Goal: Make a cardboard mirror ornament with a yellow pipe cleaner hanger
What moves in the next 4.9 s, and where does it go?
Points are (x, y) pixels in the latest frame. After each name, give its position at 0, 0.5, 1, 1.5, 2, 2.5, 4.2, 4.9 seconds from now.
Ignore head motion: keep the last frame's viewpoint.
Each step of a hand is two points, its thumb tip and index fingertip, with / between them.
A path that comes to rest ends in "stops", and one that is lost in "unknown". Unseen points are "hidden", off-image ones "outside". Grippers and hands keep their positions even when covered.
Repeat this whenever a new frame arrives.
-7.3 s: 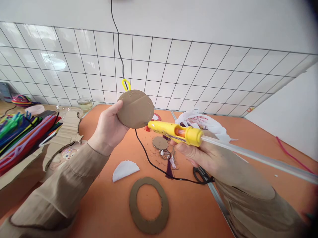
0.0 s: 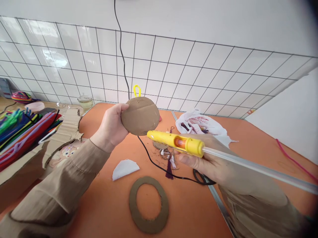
yellow hot glue gun: (175, 142) (207, 126) (198, 127) (191, 127) (193, 128) (192, 127) hidden (191, 129)
left hand: (129, 105)/(135, 103) (130, 106)/(134, 104) (131, 107)/(136, 106) (130, 108)/(130, 108) (129, 107)/(132, 107) (129, 107)/(133, 106) (128, 106)/(129, 109) (128, 106)/(130, 107)
right hand: (173, 152)/(186, 161) (202, 136)/(200, 150) unknown

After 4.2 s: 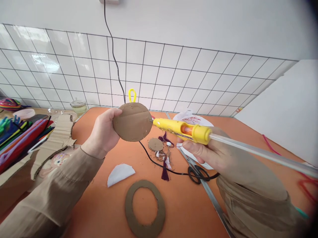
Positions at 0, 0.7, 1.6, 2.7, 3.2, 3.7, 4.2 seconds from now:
cardboard disc with yellow pipe cleaner loop: (132, 122) (133, 121) (133, 122) (134, 123) (145, 130) stops
yellow hot glue gun: hidden (181, 131) (180, 129) (194, 126) (162, 142) (160, 142) (159, 145)
left hand: (121, 110)/(121, 113) (121, 111)/(122, 112) (122, 110)/(123, 113) (123, 112)/(126, 112) (136, 120)/(138, 124) (140, 120)/(146, 124) (141, 119)/(143, 125)

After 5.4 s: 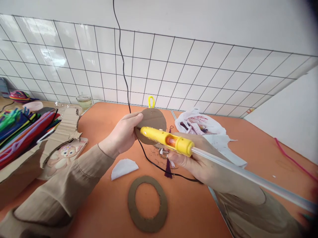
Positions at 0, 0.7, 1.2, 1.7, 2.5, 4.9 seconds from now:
cardboard disc with yellow pipe cleaner loop: (151, 125) (150, 125) (150, 125) (150, 125) (150, 125) (139, 114)
left hand: (146, 114)/(154, 118) (145, 114)/(153, 117) (144, 115)/(155, 117) (143, 114)/(154, 117) (144, 113)/(154, 115) (126, 105)/(136, 100)

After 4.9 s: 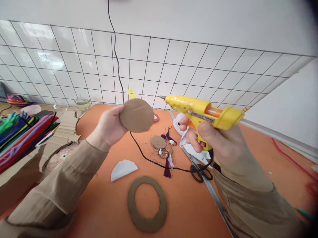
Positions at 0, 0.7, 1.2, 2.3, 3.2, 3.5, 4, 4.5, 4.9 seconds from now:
cardboard disc with yellow pipe cleaner loop: (137, 116) (18, 50) (113, 95) (149, 122) (156, 136) (157, 138) stops
yellow hot glue gun: hidden (125, 107) hidden (125, 114) stops
white paper circle: (123, 170) (123, 170) (123, 170) (154, 150) (157, 137) stops
left hand: (124, 107)/(133, 102) outside (98, 87)/(105, 82) (136, 115)/(146, 110) (144, 127)/(153, 120) (145, 128)/(155, 122) (145, 129)/(155, 124) stops

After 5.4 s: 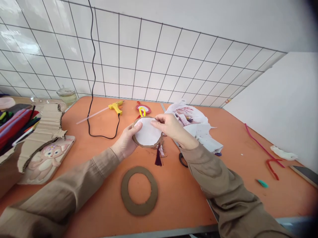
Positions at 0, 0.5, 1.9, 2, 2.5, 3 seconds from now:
cardboard disc with yellow pipe cleaner loop: (147, 133) (147, 133) (150, 133) (150, 134) (153, 134) (155, 130)
white paper circle: (148, 132) (147, 133) (150, 133) (150, 134) (153, 134) (156, 129)
left hand: (143, 121)/(149, 120) (148, 126)/(147, 122) (152, 127)/(148, 123) (152, 127)/(148, 124) (152, 126)/(150, 127) (152, 127)/(145, 133)
right hand: (149, 122)/(154, 127) (147, 122)/(153, 125) (152, 118)/(158, 125) (150, 121)/(155, 125) (154, 122)/(162, 125) (160, 117)/(168, 121)

